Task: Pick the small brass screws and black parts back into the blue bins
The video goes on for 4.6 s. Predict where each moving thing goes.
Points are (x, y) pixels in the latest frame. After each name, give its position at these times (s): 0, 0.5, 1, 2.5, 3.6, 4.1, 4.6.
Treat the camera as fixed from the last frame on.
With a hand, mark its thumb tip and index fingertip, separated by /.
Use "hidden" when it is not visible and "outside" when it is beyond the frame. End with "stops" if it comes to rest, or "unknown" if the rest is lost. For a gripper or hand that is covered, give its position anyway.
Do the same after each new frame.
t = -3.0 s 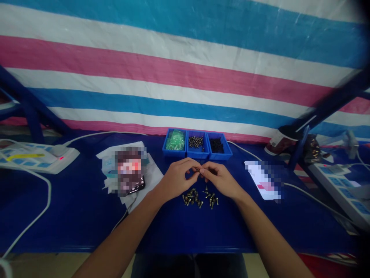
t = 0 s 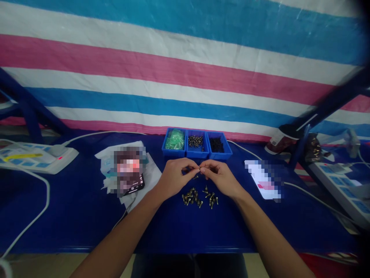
small brass screw with black part: (199, 168) (200, 169) (196, 177) hidden hidden hidden hidden
left hand: (198, 169)/(199, 171) (198, 169)/(199, 171) (189, 160)/(187, 163) (201, 168)/(199, 169) (191, 165)/(191, 167) (189, 192)/(193, 192) (191, 186)/(192, 184)
right hand: (201, 170)/(199, 169) (202, 170)/(200, 169) (208, 161)/(210, 153) (200, 171)/(198, 175) (212, 156)/(212, 151) (209, 160)/(207, 160) (202, 168)/(201, 169)

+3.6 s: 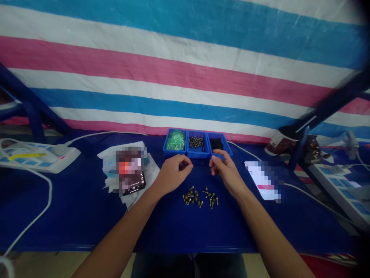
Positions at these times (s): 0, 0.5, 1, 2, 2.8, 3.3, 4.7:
small brass screw with black part: hidden hidden hidden (188, 176) (204, 169) hidden hidden
left hand: (192, 166)/(191, 167) (190, 192)/(194, 192) (191, 186)/(193, 185) (190, 178)/(192, 179) (198, 165)/(197, 167) (194, 177)/(197, 172) (193, 164)/(190, 168)
right hand: (213, 157)/(213, 153) (209, 161)/(207, 161) (203, 169)/(202, 170) (202, 171)/(200, 171) (204, 168)/(206, 179) (210, 160)/(209, 159) (211, 160)/(214, 150)

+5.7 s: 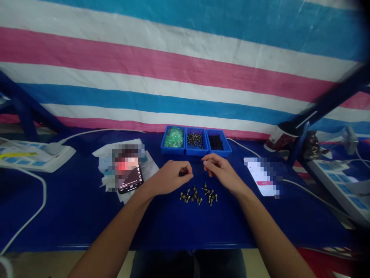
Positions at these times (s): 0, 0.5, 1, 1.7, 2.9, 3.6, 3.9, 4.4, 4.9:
left hand: (192, 176)/(193, 179) (198, 169)/(199, 166) (191, 161)/(190, 159) (188, 201)/(187, 195) (188, 177)/(188, 178) (198, 168)/(201, 167) (199, 167)/(202, 165) (196, 169)/(199, 167) (197, 165)/(195, 154)
right hand: (204, 162)/(203, 161) (198, 167)/(198, 173) (205, 160)/(206, 156) (206, 159)/(204, 160) (196, 181)/(194, 181) (200, 168)/(198, 170) (200, 166)/(197, 169) (200, 165)/(201, 174) (202, 161)/(201, 162)

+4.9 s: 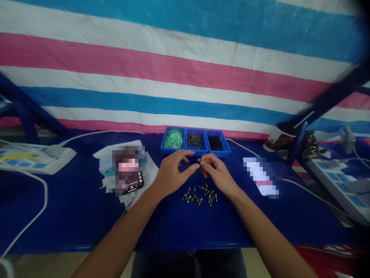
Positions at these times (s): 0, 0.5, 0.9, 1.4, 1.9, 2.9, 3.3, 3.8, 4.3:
small brass screw with black part: (185, 196) (186, 192) (187, 188) (197, 166) (198, 167) hidden hidden hidden hidden
small brass screw with black part: hidden hidden hidden hidden hidden (190, 189) (190, 174) (198, 166) (200, 159)
left hand: (196, 166)/(195, 154) (188, 200)/(185, 191) (187, 188)/(186, 190) (196, 168)/(196, 172) (198, 170)/(196, 174) (188, 193)/(192, 189) (190, 177)/(191, 177) (198, 170)/(196, 173) (190, 159)/(188, 162)
right hand: (201, 162)/(201, 163) (209, 156)/(212, 147) (207, 158)/(206, 152) (199, 166)/(198, 173) (199, 168)/(197, 171) (214, 154)/(211, 151) (206, 158)/(204, 160) (199, 167)/(197, 175) (203, 161)/(202, 164)

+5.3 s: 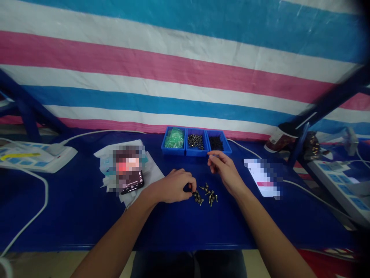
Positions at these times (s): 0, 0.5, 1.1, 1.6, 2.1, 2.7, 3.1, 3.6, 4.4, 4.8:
small brass screw with black part: (193, 192) (196, 167) (196, 170) hidden hidden hidden hidden hidden hidden hidden
small brass screw with black part: hidden hidden hidden hidden hidden hidden hidden hidden (198, 178) (197, 169)
left hand: (191, 194)/(193, 194) (194, 172)/(196, 171) (195, 166)/(196, 169) (182, 176)/(184, 175) (180, 171)/(182, 168) (185, 177)/(191, 176) (192, 170)/(193, 170) (197, 166)/(195, 169) (196, 178)/(199, 177) (196, 172)/(198, 170)
right hand: (211, 156)/(208, 155) (200, 171)/(194, 168) (200, 169)/(200, 174) (201, 171)/(197, 172) (200, 172)/(196, 171) (198, 174)/(195, 173) (197, 172)/(193, 170) (202, 164)/(203, 174) (209, 157)/(209, 152) (199, 167)/(199, 174)

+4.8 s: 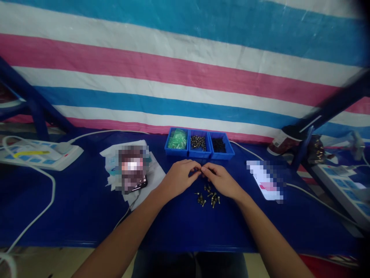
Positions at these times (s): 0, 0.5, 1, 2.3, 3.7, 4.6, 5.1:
small brass screw with black part: (200, 170) (205, 154) hidden hidden hidden hidden hidden
small brass screw with black part: hidden hidden hidden hidden (202, 198) (199, 172) (200, 171)
left hand: (200, 172)/(201, 171) (198, 161)/(197, 162) (197, 198)/(200, 191) (197, 171)/(199, 170) (200, 202)/(203, 195) (192, 177)/(198, 175) (196, 173)/(200, 173)
right hand: (203, 168)/(202, 175) (207, 163)/(207, 160) (215, 156)/(217, 150) (201, 171)/(199, 176) (219, 154)/(217, 148) (202, 171)/(198, 172) (201, 171)/(199, 174)

